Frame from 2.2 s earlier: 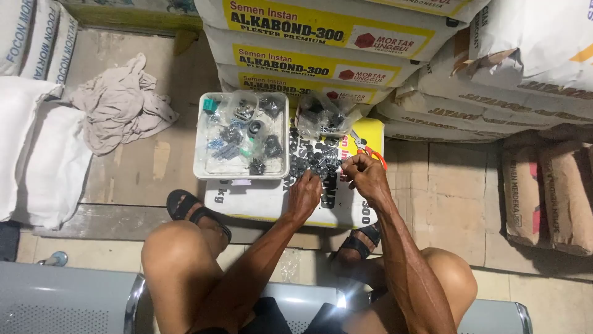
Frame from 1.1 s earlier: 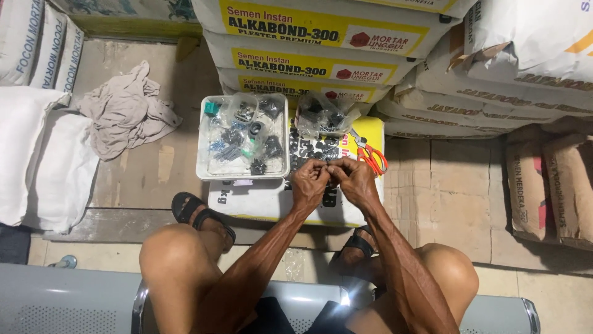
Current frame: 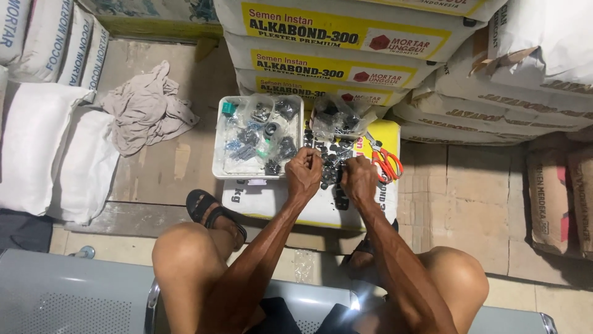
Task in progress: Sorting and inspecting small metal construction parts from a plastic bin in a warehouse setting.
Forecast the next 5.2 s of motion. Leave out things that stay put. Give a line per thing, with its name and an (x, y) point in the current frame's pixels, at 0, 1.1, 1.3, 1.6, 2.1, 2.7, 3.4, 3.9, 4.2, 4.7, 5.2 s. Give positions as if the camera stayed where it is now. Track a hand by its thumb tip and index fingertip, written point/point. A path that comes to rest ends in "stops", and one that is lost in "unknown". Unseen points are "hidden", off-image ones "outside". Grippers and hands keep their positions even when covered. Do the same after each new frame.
small black nail clip: hidden (339, 175) (337, 175) (340, 175) (344, 175) (344, 175) (344, 182) (343, 187) (348, 191) (351, 189) hidden
left hand: (315, 155)/(320, 157) (333, 179)/(331, 175) (333, 182)/(333, 176) (326, 178)/(327, 175) (336, 179)/(342, 176) (339, 176)/(342, 179) (336, 180)/(339, 184) (338, 186)/(340, 184) (342, 190)/(344, 188) (345, 190)/(345, 185) (318, 187)/(321, 190)
right hand: (346, 172)/(346, 168) (346, 170)/(346, 167) (342, 175)/(341, 171) (345, 185)/(344, 181) (351, 182)/(349, 178) (350, 178)/(348, 175) (358, 186)/(357, 184) (345, 195)/(346, 193) (350, 200)/(351, 199) (352, 197)/(353, 196) (357, 186)/(359, 177)

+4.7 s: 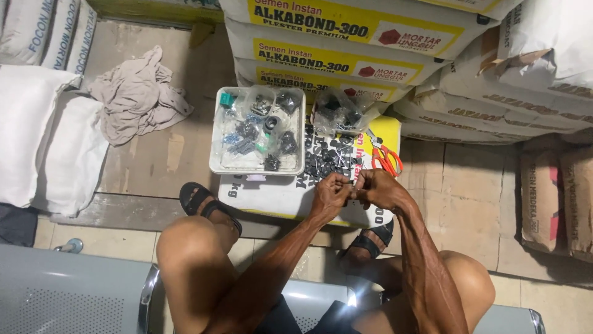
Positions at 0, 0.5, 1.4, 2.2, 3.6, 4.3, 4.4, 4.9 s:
small black nail clip: hidden hidden hidden (359, 168) (346, 162) hidden hidden hidden
left hand: (347, 187)/(347, 183) (318, 183)/(321, 186) (321, 184)/(322, 183) (333, 176)/(331, 176) (336, 158)/(342, 155) (328, 162)/(328, 156) (321, 159)/(321, 157) (330, 173)/(328, 174)
right hand: (355, 195)/(356, 194) (358, 183)/(361, 174) (341, 173)/(345, 172) (361, 169)/(364, 161) (349, 172)/(353, 151) (329, 175)/(333, 170) (324, 177)/(329, 172) (353, 164)/(354, 161)

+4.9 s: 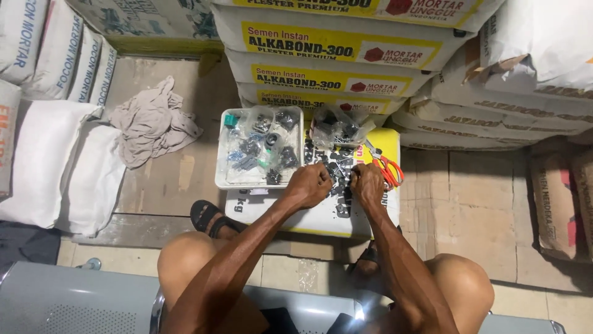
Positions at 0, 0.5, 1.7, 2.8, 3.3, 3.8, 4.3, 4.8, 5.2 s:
small black nail clip: hidden hidden (361, 173) (340, 177) (345, 174) (341, 169) hidden hidden hidden
left hand: (328, 183)/(326, 185) (329, 182)/(325, 183) (339, 185)/(340, 187) (331, 172)/(332, 168) (338, 172)/(343, 169) (332, 167)/(341, 165) (329, 192)/(326, 192) (322, 188)/(319, 189) (339, 211)/(342, 210)
right hand: (354, 175)/(355, 172) (326, 191)/(326, 187) (367, 182)/(366, 170) (345, 181)/(341, 175) (347, 177)/(344, 173) (346, 175)/(344, 163) (328, 188)/(326, 185) (369, 183)/(372, 182) (365, 188)/(368, 186)

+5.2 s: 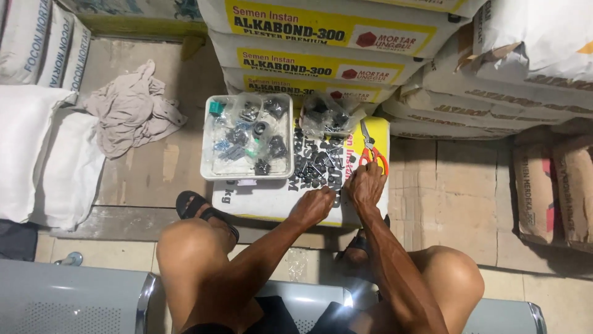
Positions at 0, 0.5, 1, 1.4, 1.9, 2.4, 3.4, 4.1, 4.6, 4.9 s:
small black nail clip: hidden hidden hidden hidden hidden hidden (346, 167) (326, 166) (327, 174) (326, 166)
left hand: (329, 200)/(332, 199) (326, 193)/(326, 194) (326, 165)/(327, 161) (325, 169)/(328, 167) (326, 158)/(332, 155) (313, 182)/(309, 188) (332, 187)/(332, 187) (318, 161)/(317, 155) (318, 170)/(325, 167) (318, 165)/(322, 160)
right hand: (355, 177)/(358, 175) (347, 173)/(348, 174) (341, 178)/(335, 171) (335, 176)/(328, 173) (337, 167)/(339, 151) (314, 178)/(317, 174) (346, 172)/(347, 174) (334, 173)/(331, 172) (331, 179)/(329, 179) (333, 178)/(332, 179)

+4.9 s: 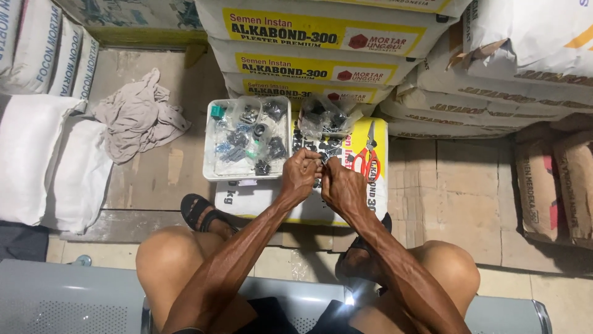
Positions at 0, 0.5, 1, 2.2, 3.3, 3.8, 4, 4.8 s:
left hand: (315, 162)/(320, 157) (323, 168)/(330, 169) (317, 155)/(327, 152) (329, 188)/(330, 187) (316, 157)/(314, 154) (316, 155)/(316, 154) (316, 159)/(317, 157) (308, 152)/(314, 151)
right hand: (330, 175)/(330, 175) (330, 173)/(329, 175) (324, 165)/(323, 150) (338, 176)/(336, 172) (337, 170)/(337, 152) (326, 171)/(322, 160) (324, 171)/(320, 161) (329, 161)/(331, 157)

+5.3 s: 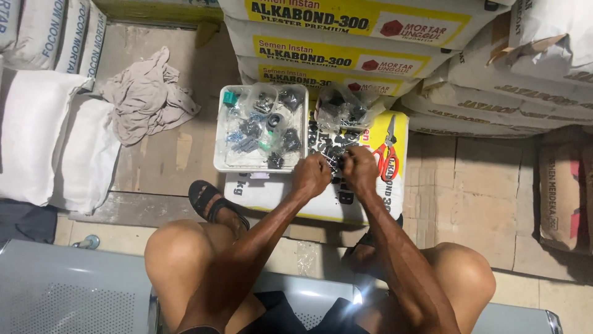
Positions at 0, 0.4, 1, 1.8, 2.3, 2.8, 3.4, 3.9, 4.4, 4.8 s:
left hand: (327, 167)/(327, 171) (334, 182)/(335, 182) (335, 188)/(337, 184) (331, 150)/(331, 147) (334, 152)/(337, 148) (335, 156)/(342, 156) (341, 155)/(350, 155) (320, 187)/(318, 183) (329, 188)/(326, 182) (330, 183)/(328, 185)
right hand: (346, 157)/(345, 152) (350, 166)/(348, 164) (356, 165)/(352, 159) (351, 167)/(347, 158) (349, 164)/(343, 157) (346, 162)/(343, 158) (346, 159)/(346, 156) (338, 161)/(340, 158) (348, 162)/(348, 159) (353, 162)/(352, 157)

